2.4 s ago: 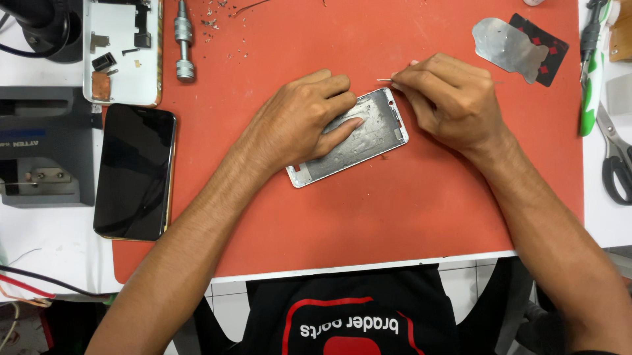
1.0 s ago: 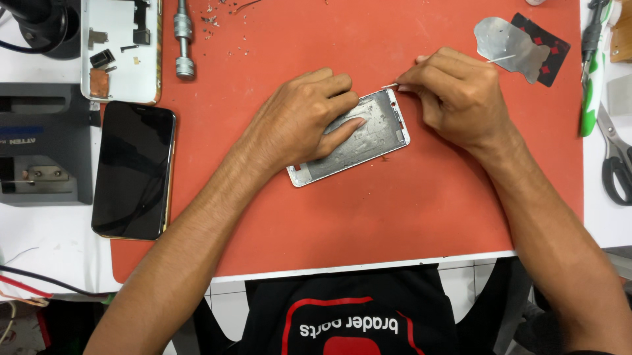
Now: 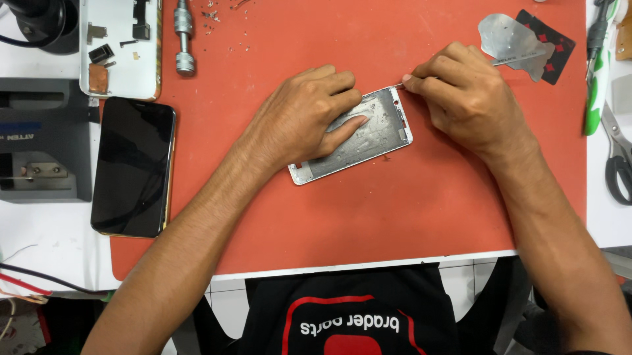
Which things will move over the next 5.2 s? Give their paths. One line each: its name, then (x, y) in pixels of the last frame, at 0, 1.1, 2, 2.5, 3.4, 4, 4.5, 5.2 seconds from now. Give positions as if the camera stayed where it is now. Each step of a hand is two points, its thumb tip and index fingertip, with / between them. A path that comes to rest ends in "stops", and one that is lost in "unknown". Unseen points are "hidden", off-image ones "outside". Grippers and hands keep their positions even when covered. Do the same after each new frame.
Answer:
metal tweezers: (464, 70) (456, 71) (456, 67) (456, 63) (438, 78) (434, 96) (441, 91) (419, 99)
left hand: (367, 117)/(346, 110) (367, 118)/(345, 111) (367, 117)/(347, 109) (367, 118)/(346, 110) (365, 116)/(344, 104) (347, 75)/(354, 84) (223, 34)/(227, 9) (350, 179)/(337, 109)
right hand: (415, 71)/(409, 85) (415, 72)/(407, 82) (418, 69)/(407, 84) (417, 69)/(399, 83) (411, 75)/(393, 88) (401, 88)/(384, 84) (411, 73)/(404, 68) (389, 98)/(388, 95)

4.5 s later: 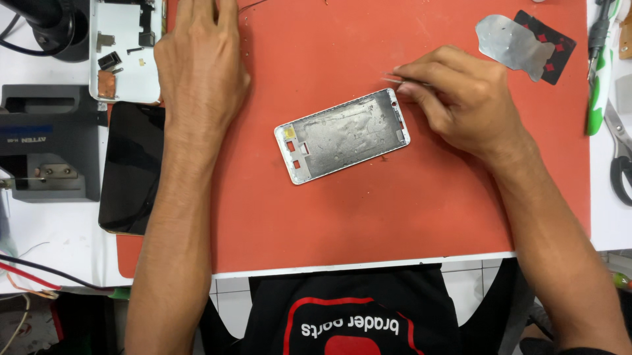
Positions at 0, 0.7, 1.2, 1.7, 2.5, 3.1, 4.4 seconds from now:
metal tweezers: (437, 93) (415, 101) (425, 103) (403, 112) (420, 113) (411, 113) (383, 113)
left hand: (224, 40)/(227, 17) (349, 180)/(335, 111) (348, 183)/(318, 115) (347, 181)/(318, 120) (347, 181)/(318, 121) (346, 182)/(318, 124) (335, 180)/(283, 130)
right hand: (407, 75)/(400, 71) (386, 101)/(385, 98) (383, 105)/(377, 110) (368, 107)/(369, 115) (387, 105)/(386, 110) (377, 105)/(369, 107) (350, 105)/(355, 116)

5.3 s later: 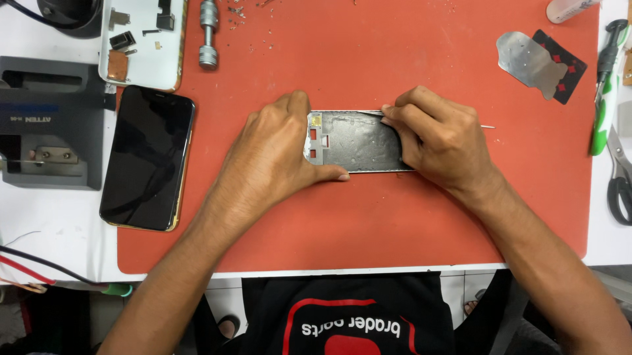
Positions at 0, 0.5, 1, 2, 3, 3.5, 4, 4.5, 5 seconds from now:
metal tweezers: (427, 119) (397, 118) (379, 116) (386, 109) (385, 108) (381, 115) (376, 108) (386, 108) (385, 109)
left hand: (346, 182)/(299, 128) (345, 182)/(299, 126) (347, 184)/(312, 97) (349, 184)/(312, 86) (344, 183)/(308, 78) (344, 182)/(309, 74) stops
right hand: (392, 107)/(390, 115) (364, 107)/(365, 121) (337, 107)/(347, 119) (348, 105)/(340, 110) (350, 104)/(338, 102) (344, 113)/(338, 109) (337, 100)/(339, 102) (346, 106)/(338, 103) (345, 109)/(338, 103)

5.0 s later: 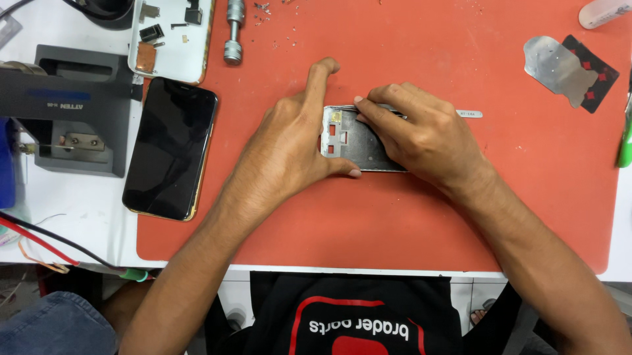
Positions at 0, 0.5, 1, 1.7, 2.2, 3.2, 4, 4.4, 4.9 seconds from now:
white phone frame with gray metal plate: (380, 140) (383, 140) (381, 139) (386, 138) (386, 138) (379, 126) (388, 141) (390, 150) (393, 157)
metal tweezers: (408, 110) (407, 113) (404, 109) (415, 113) (417, 103) (392, 95) (434, 121) (466, 122) (455, 138)
left hand: (362, 183)/(334, 70) (362, 180)/(335, 69) (362, 180)/(336, 72) (322, 81)/(331, 95) outside (329, 139)/(311, 111) (331, 121)/(327, 96) (388, 139)/(368, 92) (403, 146)/(370, 96)
right hand: (367, 108)/(360, 102) (364, 108)/(361, 107) (360, 98)/(361, 99) (385, 100)/(376, 95) (385, 90)/(383, 83) (356, 94)/(345, 103) (410, 109)/(409, 99) (436, 105)/(441, 102) (433, 114)/(438, 122)

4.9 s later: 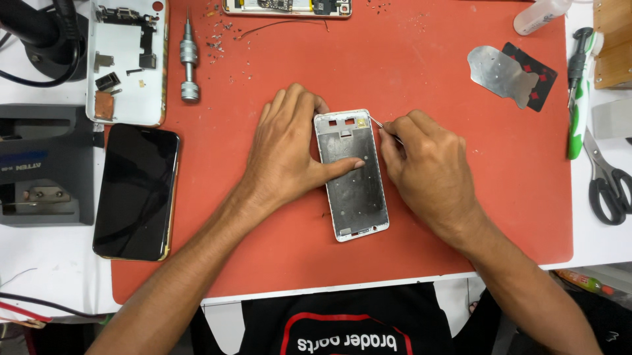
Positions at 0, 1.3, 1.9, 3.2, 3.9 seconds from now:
metal tweezers: (408, 151) (406, 153) (406, 146) (409, 145) (422, 132)
left hand: (361, 163)/(322, 120) (363, 160)/(326, 129) stops
right hand: (385, 129)/(390, 137) (376, 129)/(387, 136) (384, 122)/(390, 132) (380, 125)/(388, 135) (387, 116)/(387, 126)

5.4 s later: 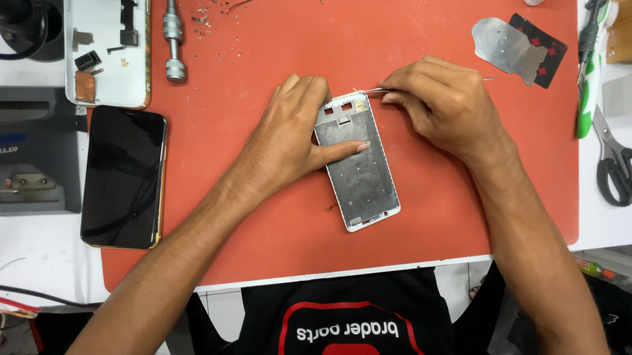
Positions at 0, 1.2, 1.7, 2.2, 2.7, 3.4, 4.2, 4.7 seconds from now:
metal tweezers: (429, 86) (431, 89) (427, 85) (430, 88) (425, 99) (427, 94) stops

